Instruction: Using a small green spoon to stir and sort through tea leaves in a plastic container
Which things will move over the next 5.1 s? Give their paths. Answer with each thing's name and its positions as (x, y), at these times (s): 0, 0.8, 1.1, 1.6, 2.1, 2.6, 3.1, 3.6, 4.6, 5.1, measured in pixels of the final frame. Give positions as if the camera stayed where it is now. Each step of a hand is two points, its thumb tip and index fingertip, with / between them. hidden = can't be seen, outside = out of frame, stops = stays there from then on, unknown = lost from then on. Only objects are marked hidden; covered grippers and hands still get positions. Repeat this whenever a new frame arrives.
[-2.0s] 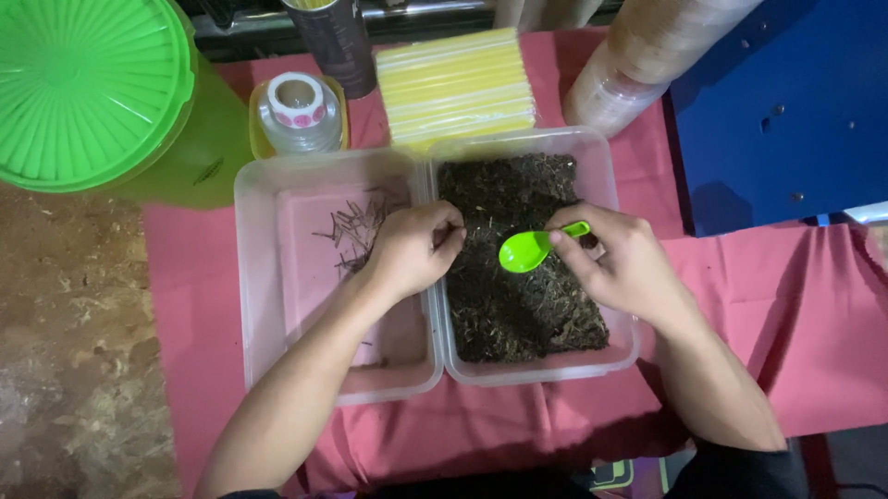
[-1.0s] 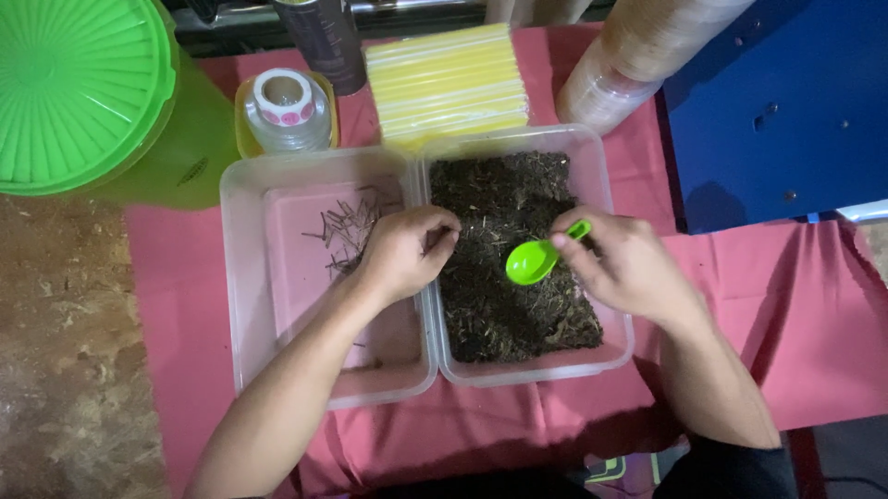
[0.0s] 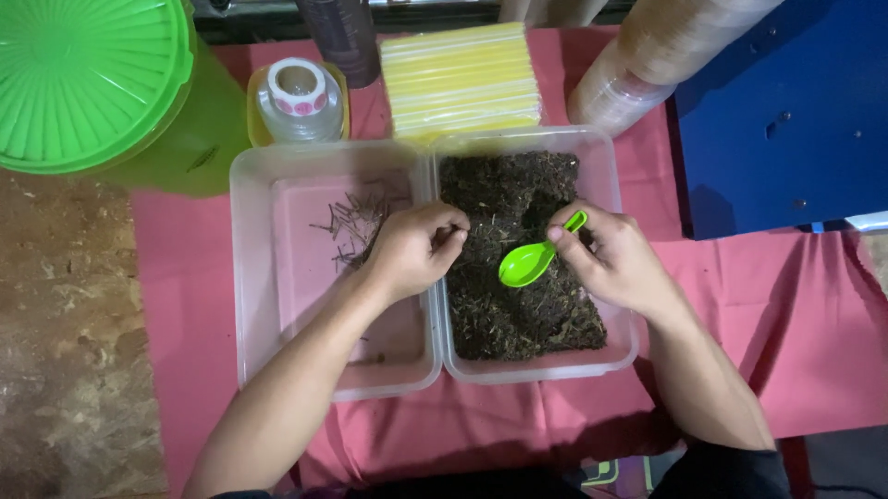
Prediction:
small green plastic spoon: (536, 256) (519, 256) (521, 251) (526, 235) (518, 242) (526, 236) (564, 237) (577, 227) (567, 221) (563, 248)
left hand: (461, 228)/(466, 223) (462, 232)/(468, 228) (462, 231)/(465, 228) (475, 240)/(467, 242) (473, 244)/(462, 247) (465, 246)/(467, 234) (434, 229)/(436, 227) (419, 256)/(417, 239) (468, 247)/(471, 245) (468, 245)/(471, 248)
right hand: (551, 231)/(550, 237) (536, 234)/(531, 244) (542, 226)/(535, 236) (548, 226)/(539, 222) (539, 237)/(527, 234) (550, 233)/(546, 231) (585, 240)/(576, 235) (587, 221)/(587, 217) (592, 205)/(582, 203) (569, 233)/(573, 231)

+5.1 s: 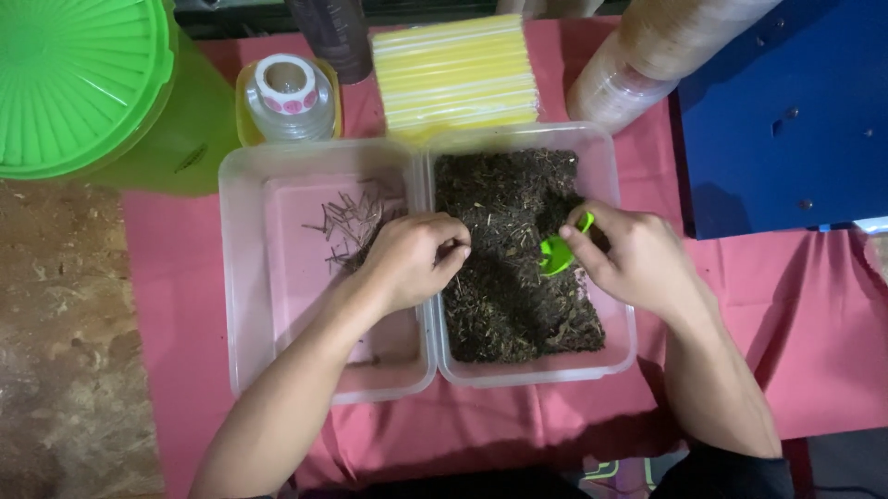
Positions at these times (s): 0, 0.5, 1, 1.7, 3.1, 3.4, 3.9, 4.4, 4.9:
small green plastic spoon: (561, 249) (552, 248) (502, 275) (512, 258) (536, 244) (541, 237) (534, 241) stops
left hand: (464, 247)/(466, 250) (465, 247)/(471, 244) (468, 245)/(469, 250) (459, 247)/(464, 244) (465, 255)/(461, 249) (463, 248)/(459, 239) (455, 241)/(456, 237) (445, 230)/(450, 226) (368, 258)/(365, 260)
right hand: (567, 234)/(571, 232) (568, 240)/(561, 244) (509, 282)/(512, 281) (531, 263)/(524, 252) (556, 236)/(556, 227) (559, 231)/(559, 224) (551, 234)/(550, 223) (551, 240)/(554, 224) (547, 241)/(551, 224)

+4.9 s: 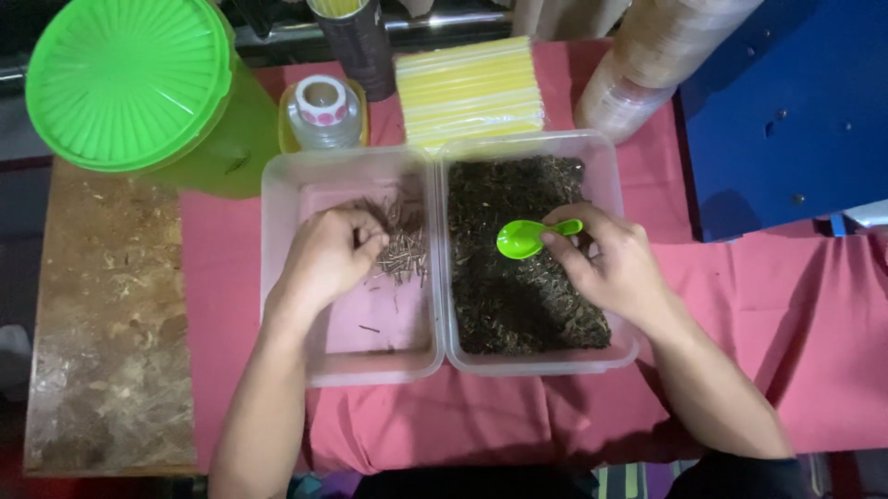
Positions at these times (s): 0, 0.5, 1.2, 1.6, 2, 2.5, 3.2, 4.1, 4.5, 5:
small green plastic spoon: (531, 236) (536, 204) (540, 230) (543, 234) (546, 236) (539, 240) (515, 237) (514, 240) (514, 245) (517, 235)
left hand: (383, 249)/(381, 251) (464, 256)/(452, 261) (469, 241)/(460, 238) (468, 241)/(459, 239) (466, 241)/(457, 243) (466, 243)/(457, 242) (482, 254)/(463, 255) (472, 257)/(478, 245) (475, 256)/(480, 238) (475, 253)/(471, 232)
right hand: (544, 232)/(548, 217) (551, 215)/(547, 212) (553, 228)/(547, 231) (553, 224)/(551, 229) (564, 217)/(556, 215) (559, 212)/(547, 220) (533, 219)/(526, 227) (533, 226)/(529, 222) (533, 229)/(531, 226) (532, 220)/(526, 219)

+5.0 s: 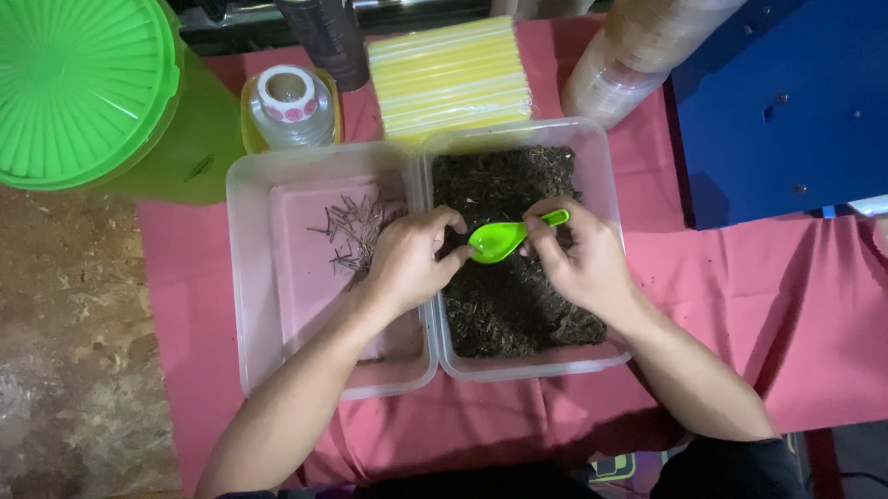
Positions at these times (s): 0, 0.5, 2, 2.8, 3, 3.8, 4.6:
small green plastic spoon: (511, 236) (513, 233) (559, 202) (561, 201) (565, 197) (572, 194) (564, 210)
left hand: (466, 253)/(461, 232) (471, 249)/(461, 243) (457, 248)/(456, 249) (475, 231)/(475, 226) (472, 228)/(476, 226) stops
right hand: (526, 219)/(520, 218) (533, 217)/(525, 220) (568, 212)/(559, 200) (588, 186)/(569, 187) (592, 190)/(573, 183) (577, 192)/(576, 182) (580, 211)/(565, 216)

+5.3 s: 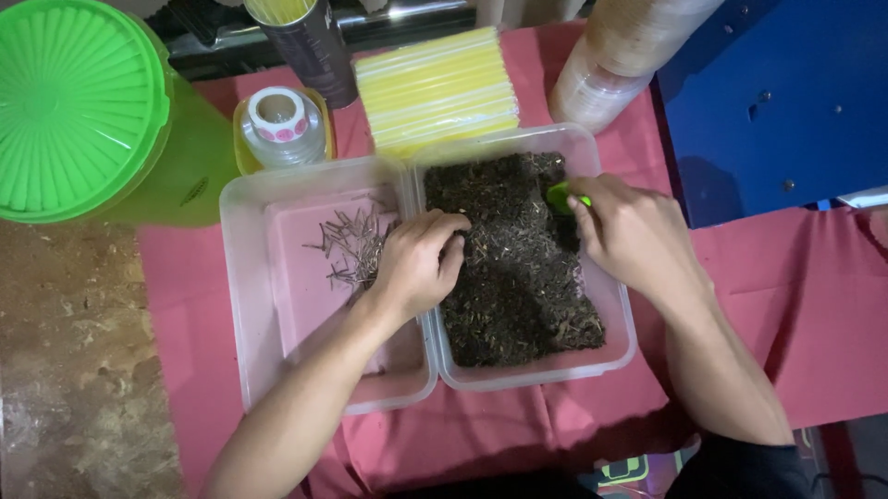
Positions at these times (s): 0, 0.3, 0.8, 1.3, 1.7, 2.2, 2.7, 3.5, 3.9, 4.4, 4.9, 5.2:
small green plastic spoon: (563, 198) (561, 241) (547, 242) (540, 240) (535, 236) (530, 230) (528, 230) (531, 232) (531, 226) (528, 233) (512, 266) (512, 253)
left hand: (461, 237)/(472, 228) (466, 239)/(473, 227) (461, 238)/(472, 228) (463, 237)/(472, 228) (461, 235)/(472, 226) (461, 235)/(472, 228) (468, 235)/(471, 233) (484, 254)/(478, 246) (479, 245)/(481, 241) (443, 216)/(442, 216) (377, 260)/(371, 258) (366, 269)/(365, 262)
right hand: (578, 203)/(569, 193) (562, 223)/(565, 230) (547, 229)/(547, 237) (559, 222)/(548, 224) (554, 221)/(543, 221) (557, 221)/(542, 221) (554, 221)/(538, 220) (562, 207)/(548, 214) (560, 210)/(543, 211) (542, 251)/(534, 238) (537, 282)/(520, 264) (531, 267)/(522, 253)

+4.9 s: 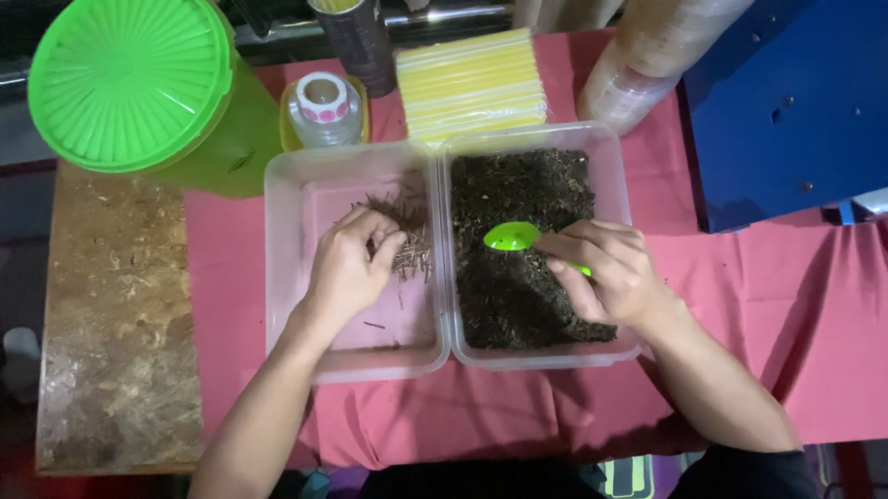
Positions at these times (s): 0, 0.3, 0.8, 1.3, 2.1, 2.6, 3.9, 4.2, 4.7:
small green plastic spoon: (527, 241) (528, 232) (508, 272) (555, 225) (611, 308) (556, 297) (588, 274) (578, 259) (571, 255)
left hand: (400, 236)/(394, 234) (389, 246)/(388, 239) (433, 237)/(436, 225) (463, 210)/(467, 208) (465, 215)/(468, 222) (466, 220)/(471, 215) (469, 221)/(476, 202) (518, 250)/(519, 241) (526, 243)/(527, 241)
right hand: (550, 257)/(535, 241) (546, 246)/(538, 232) (520, 263)/(512, 260) (576, 214)/(562, 205) (590, 287)/(627, 294) (543, 282)/(563, 295) (586, 253)/(592, 259) (587, 245)/(604, 249) (581, 238)/(581, 241)

